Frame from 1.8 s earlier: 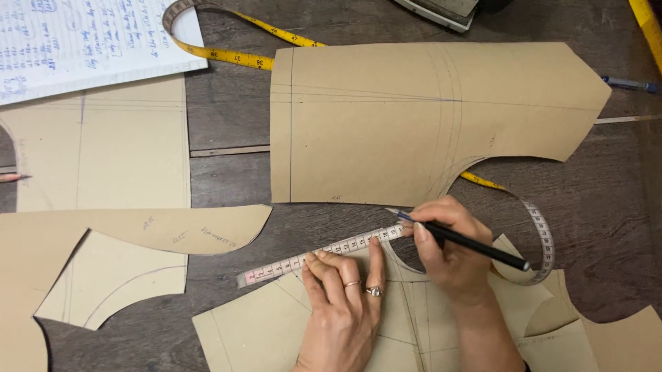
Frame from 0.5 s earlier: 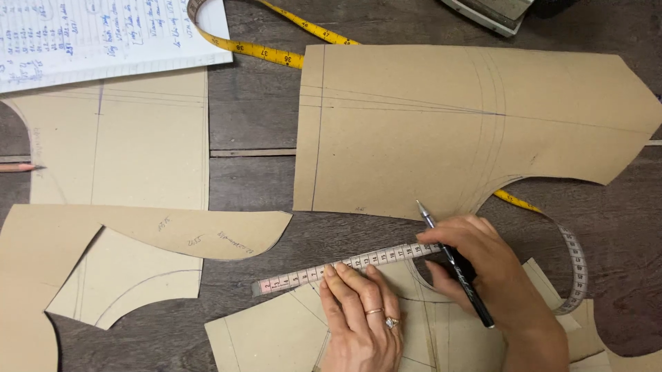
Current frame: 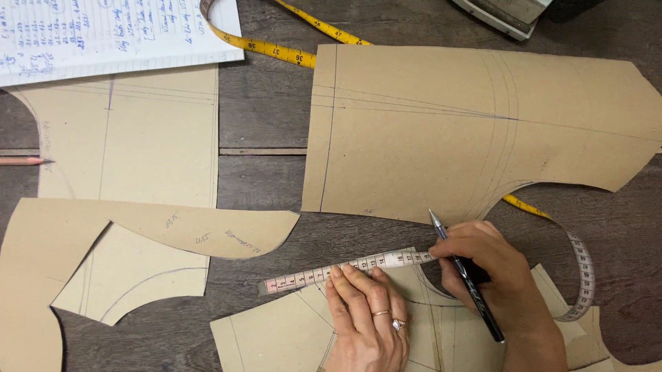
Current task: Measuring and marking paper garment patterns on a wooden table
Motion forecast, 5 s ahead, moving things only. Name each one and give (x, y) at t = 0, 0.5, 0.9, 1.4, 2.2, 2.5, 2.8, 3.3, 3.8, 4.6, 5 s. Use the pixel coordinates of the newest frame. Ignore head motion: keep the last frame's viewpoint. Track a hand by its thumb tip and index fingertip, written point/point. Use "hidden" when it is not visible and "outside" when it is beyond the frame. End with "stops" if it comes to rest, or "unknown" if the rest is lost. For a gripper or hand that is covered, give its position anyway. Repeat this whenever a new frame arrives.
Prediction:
black pen: (467, 277) (471, 275) (467, 273) (472, 284) (468, 275) (465, 273) (464, 272) (482, 272) (505, 254) (500, 252) (500, 251)
yellow and white measuring tape: (403, 257) (405, 256) (403, 257) (402, 260) (402, 257) (406, 256) (409, 253) (421, 252) (419, 250) (403, 254) (403, 254)
left hand: (383, 297)/(374, 270) (386, 300)/(375, 267) (385, 298)/(376, 268) (389, 305)/(381, 294) (392, 307)/(385, 295) (419, 305)/(391, 262) (426, 304)/(400, 257) (424, 306)/(409, 256) stops
right hand: (442, 256)/(436, 253) (444, 257)/(440, 250) (426, 256)/(434, 246) (426, 264)/(433, 268) (427, 255)/(435, 255) (427, 250)/(434, 254) (426, 250)/(434, 249) (441, 250)/(446, 240) (454, 243)/(444, 242) (448, 246)/(444, 244) (448, 246)/(446, 245)

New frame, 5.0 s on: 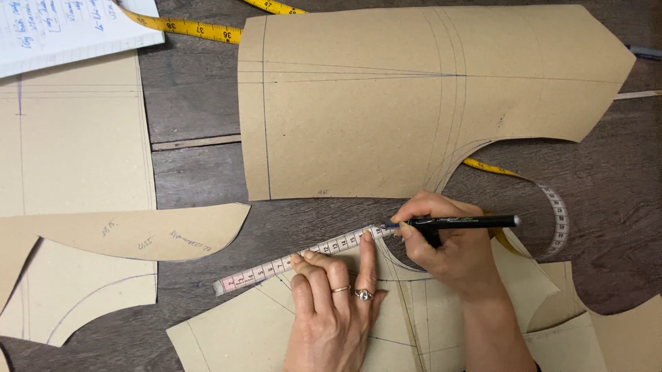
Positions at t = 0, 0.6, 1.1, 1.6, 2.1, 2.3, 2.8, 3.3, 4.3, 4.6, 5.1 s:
black pen: (453, 222) (457, 220) (455, 221) (454, 221) (454, 224) (452, 223) (451, 225) (488, 228) (556, 236) (649, 330) outside
yellow and white measuring tape: (357, 238) (357, 237) (356, 237) (356, 237) (372, 234) (373, 237) (375, 239) (385, 240) (431, 257) (428, 262) (432, 243)
left hand: (387, 285)/(366, 235) (386, 285)/(366, 235) (388, 286)/(365, 235) (387, 287)/(366, 235) (342, 264)/(352, 236) (344, 259)/(353, 239) (343, 260)/(350, 242) (359, 263)/(351, 246) (404, 291)/(360, 301) (398, 310)/(361, 308) (371, 311)/(323, 296)
right hand: (401, 224)/(399, 223) (404, 222)/(401, 221) (403, 223)/(399, 221) (402, 222)/(398, 222) (402, 226)/(398, 224) (401, 227)/(395, 223) (400, 225)/(398, 224) (426, 220)/(422, 219) (533, 192)/(520, 174) (630, 281)/(596, 250) outside

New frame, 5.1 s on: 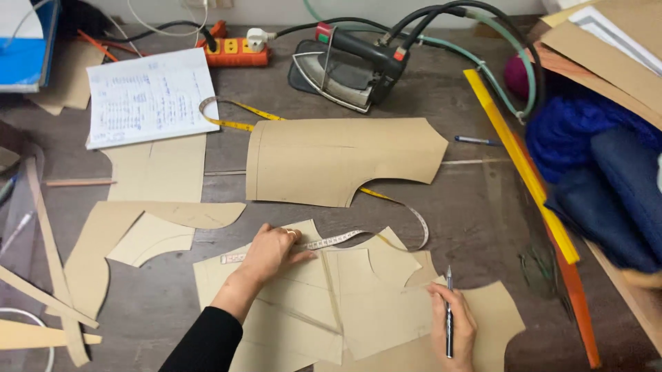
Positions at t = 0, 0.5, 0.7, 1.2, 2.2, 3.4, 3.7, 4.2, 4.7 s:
black pen: (449, 313) (449, 314) (445, 315) (431, 310) (495, 246) (485, 295) (472, 305) (468, 280) (488, 285)
yellow and white measuring tape: (357, 235) (371, 259) (366, 260) (411, 259) (425, 213) (407, 215) stops
taped cream paper pattern piece: (354, 305) (354, 305) (354, 305) (354, 305) (354, 305) (371, 329) (338, 351) (116, 271) (132, 264)
left hand: (315, 256)/(291, 251) (315, 282)/(305, 272) (299, 272)/(298, 271) (340, 288)/(348, 287) (316, 322)/(312, 309) (292, 324)/(283, 320) (240, 367)/outside outside outside
right hand: (437, 297)/(433, 287) (431, 304)/(441, 288) (427, 305)/(438, 287) (398, 308)/(423, 280) (455, 240)/(448, 234) (461, 294)/(469, 280) (445, 300)/(444, 289) (449, 262)/(441, 258) (468, 263)/(461, 260)

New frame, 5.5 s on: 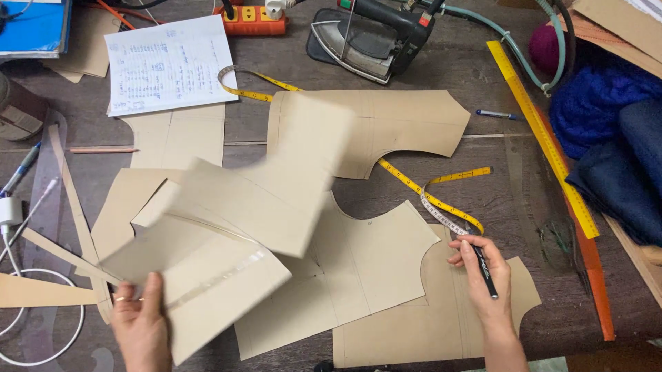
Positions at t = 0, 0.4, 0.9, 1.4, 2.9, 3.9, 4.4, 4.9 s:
black pen: (483, 265) (455, 253) (449, 241) (449, 240) (433, 218) stops
taped cream paper pattern piece: (238, 222) (321, 262) (325, 243) (328, 240) stops
left hand: (154, 277)/(146, 271) (240, 267)/(241, 264) (250, 243)/(256, 237) (251, 233)/(253, 235) (251, 226)/(254, 232) (342, 221)/(340, 193) stops
right hand: (466, 244)/(459, 241) (440, 239)/(433, 231) (430, 231)/(439, 223) (432, 227)/(438, 222) (414, 213)/(423, 207) stops

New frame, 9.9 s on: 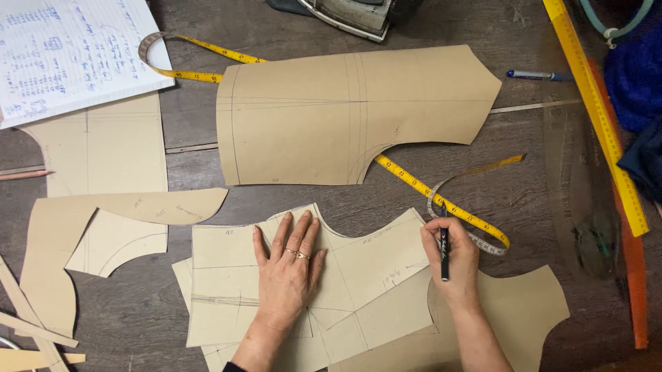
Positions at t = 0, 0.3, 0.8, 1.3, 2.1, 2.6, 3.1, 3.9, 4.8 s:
black pen: (444, 245) (445, 246) (581, 280) outside (600, 358) hidden hidden (443, 290) (437, 267)
taped cream paper pattern piece: (307, 275) (305, 276) (385, 245) (529, 208) (543, 205) stops
brown paper bodice pattern piece: (486, 325) (486, 325) (486, 325) (486, 325) (459, 367) outside outside (302, 323) (309, 308)
left hand: (324, 249)/(316, 220) (323, 252)/(316, 222) (250, 302)/(228, 276) (287, 339)/(265, 306) (306, 347)/(276, 315) (314, 348)/(286, 313) outside/(415, 334) (190, 339)/(184, 335) (315, 240)/(294, 218)
right hand: (424, 231)/(428, 232) (423, 233)/(428, 232) (550, 246)/(560, 243) outside (565, 339)/(572, 332) unknown

